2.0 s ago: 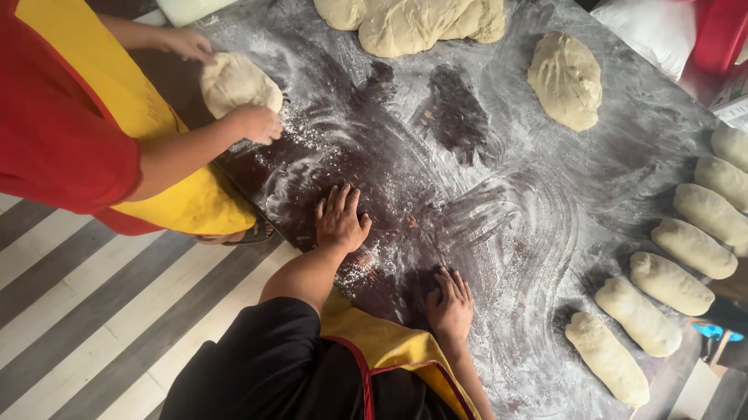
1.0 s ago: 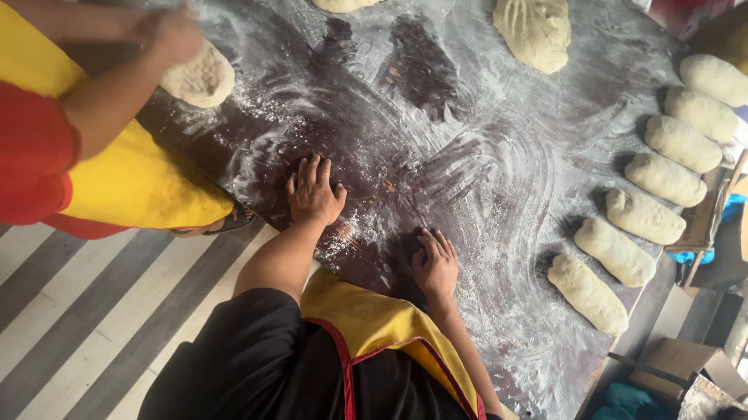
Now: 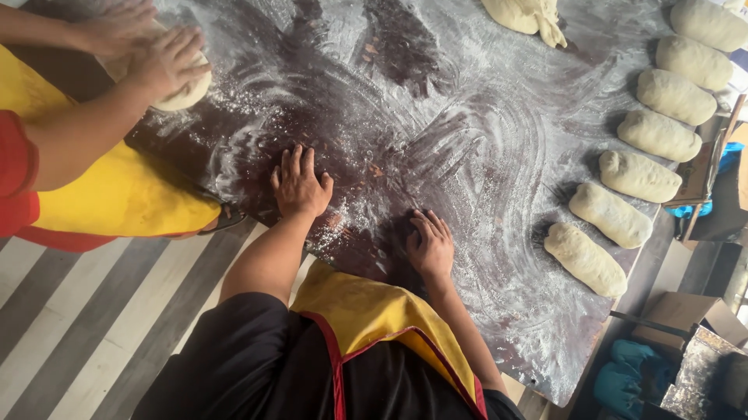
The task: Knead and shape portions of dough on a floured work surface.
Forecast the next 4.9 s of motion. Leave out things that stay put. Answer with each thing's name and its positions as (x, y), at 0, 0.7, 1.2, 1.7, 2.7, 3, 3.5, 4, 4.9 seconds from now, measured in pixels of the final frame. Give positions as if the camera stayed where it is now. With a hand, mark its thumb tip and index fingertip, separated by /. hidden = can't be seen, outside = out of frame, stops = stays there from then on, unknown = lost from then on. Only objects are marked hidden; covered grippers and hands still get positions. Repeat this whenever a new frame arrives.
left hand: (324, 174)/(307, 147) (324, 174)/(307, 148) (327, 183)/(309, 155) (328, 216)/(320, 177) (350, 218)/(356, 186) (337, 199)/(336, 167) (334, 197)/(334, 166) stops
right hand: (414, 232)/(414, 220) (413, 230)/(414, 216) (414, 234)/(420, 216) (387, 237)/(414, 222) (374, 220)/(387, 195) (371, 218)/(386, 195) (371, 219)/(387, 196) (372, 217)/(389, 195) (379, 217)/(394, 194)

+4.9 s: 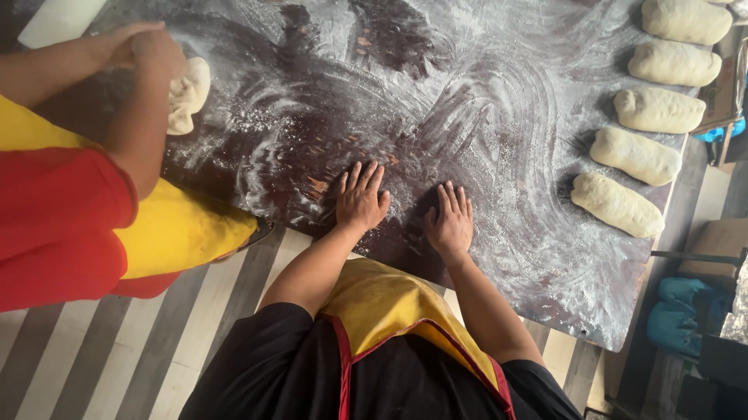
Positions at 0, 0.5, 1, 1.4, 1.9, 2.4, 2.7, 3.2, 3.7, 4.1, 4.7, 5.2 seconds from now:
pale dough portion: hidden hidden hidden hidden hidden hidden hidden hidden hidden hidden (393, 92) (417, 112)
left hand: (386, 193)/(379, 165) (385, 193)/(379, 165) (385, 194)/(379, 166) (385, 194)/(378, 166) (381, 186)/(361, 156) (381, 189)/(363, 160) (385, 193)/(369, 168) (386, 198)/(370, 170) (390, 193)/(374, 165) (383, 190)/(362, 157) (361, 140)/(334, 126) (425, 98)/(418, 85)
right hand: (432, 210)/(442, 185) (431, 209)/(441, 183) (424, 197)/(445, 170) (428, 198)/(444, 171) (428, 202)/(444, 175) (425, 202)/(445, 172) (418, 188)/(444, 159) (415, 192)/(440, 163) (431, 190)/(458, 165) (420, 199)/(439, 173) (428, 201)/(442, 177) (427, 208)/(444, 184)

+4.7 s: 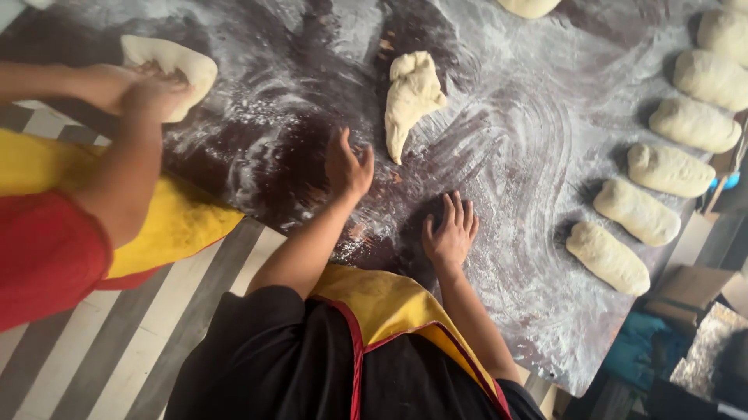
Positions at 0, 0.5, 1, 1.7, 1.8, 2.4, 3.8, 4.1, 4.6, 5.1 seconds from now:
pale dough portion: (411, 99) (432, 123) (444, 208) (412, 193) (404, 182) (409, 162) (412, 217) (411, 212) (403, 215) (403, 160)
left hand: (370, 144)/(345, 125) (442, 110)/(438, 96) (408, 188)/(409, 171) (425, 193)/(402, 178) (419, 177)/(416, 148) (421, 139)/(415, 133) (394, 265)/(405, 222) (389, 266)/(399, 229) (402, 231)/(405, 208) (397, 173)/(397, 147)
right hand: (430, 217)/(448, 195) (428, 224)/(449, 202) (485, 236)/(478, 225) (443, 173)/(452, 154) (403, 166)/(420, 136) (417, 139)/(421, 116) (406, 246)/(418, 219) (397, 258)/(410, 231) (387, 240)/(402, 213) unknown

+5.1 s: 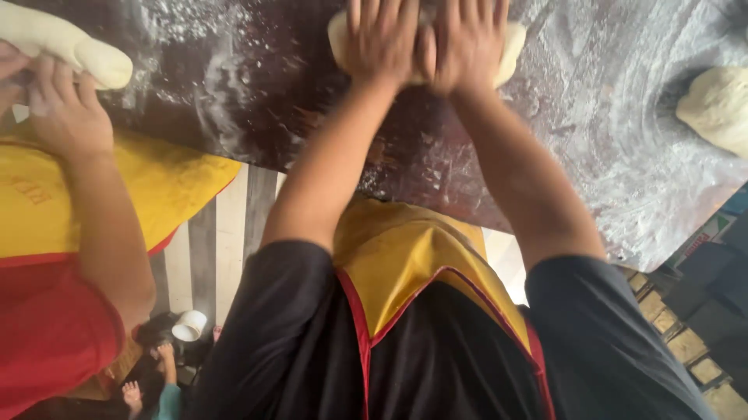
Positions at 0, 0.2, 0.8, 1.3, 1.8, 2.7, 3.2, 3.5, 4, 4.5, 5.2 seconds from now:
pale dough portion: (427, 49) (443, 88) (448, 83) (449, 129) (665, 281) (715, 223) (728, 215) stops
left hand: (421, 60)/(417, 14) (427, 120)/(435, 83) (424, 118)/(413, 79) (407, 123)/(396, 92) (552, 240)/(569, 200) (628, 199)/(643, 168) (463, 158)/(460, 129) (415, 130)/(392, 103) (392, 115)/(341, 88) outside (563, 130)/(573, 122)

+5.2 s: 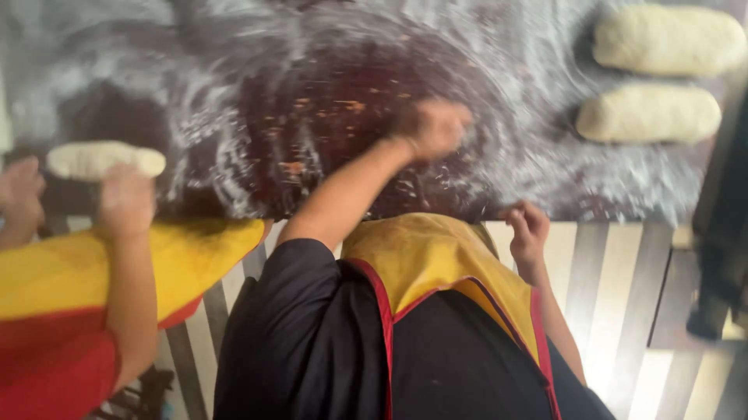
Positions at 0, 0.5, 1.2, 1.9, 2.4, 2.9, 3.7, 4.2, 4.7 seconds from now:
pale dough portion: hidden outside (406, 204) (386, 153) (380, 170) (383, 172) (397, 162) (407, 179) (407, 184)
left hand: (456, 128)/(462, 119) outside (349, 220)/(341, 182) (403, 163)/(385, 149) (368, 150)/(385, 126) (351, 122)/(337, 73) (399, 208)/(391, 167) (393, 157)/(390, 122) (392, 252)/(397, 209)
right hand: (511, 211)/(505, 218) (508, 207)/(510, 212) (458, 191)/(440, 164) (398, 107)/(401, 99) (349, 169)/(351, 131) (389, 124)/(385, 97) (407, 227)/(399, 173) (419, 164)/(412, 130) (403, 239)/(406, 206)

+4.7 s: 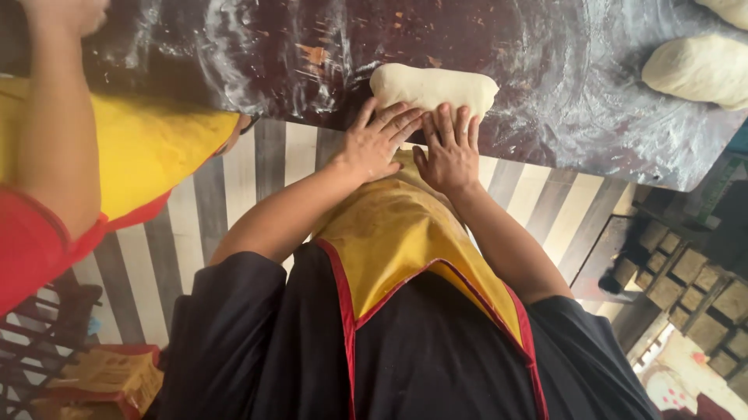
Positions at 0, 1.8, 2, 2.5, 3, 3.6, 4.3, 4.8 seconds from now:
pale dough portion: (434, 91) outside (437, 19) (435, 68) (491, 117) (556, 115) stops
right hand: (417, 157)/(429, 117) outside (431, 48)/(451, 1) (466, 70)/(491, 59) (540, 150)/(558, 99) (680, 228)/(687, 217) (646, 98)/(633, 105) (422, 58)/(434, 66)

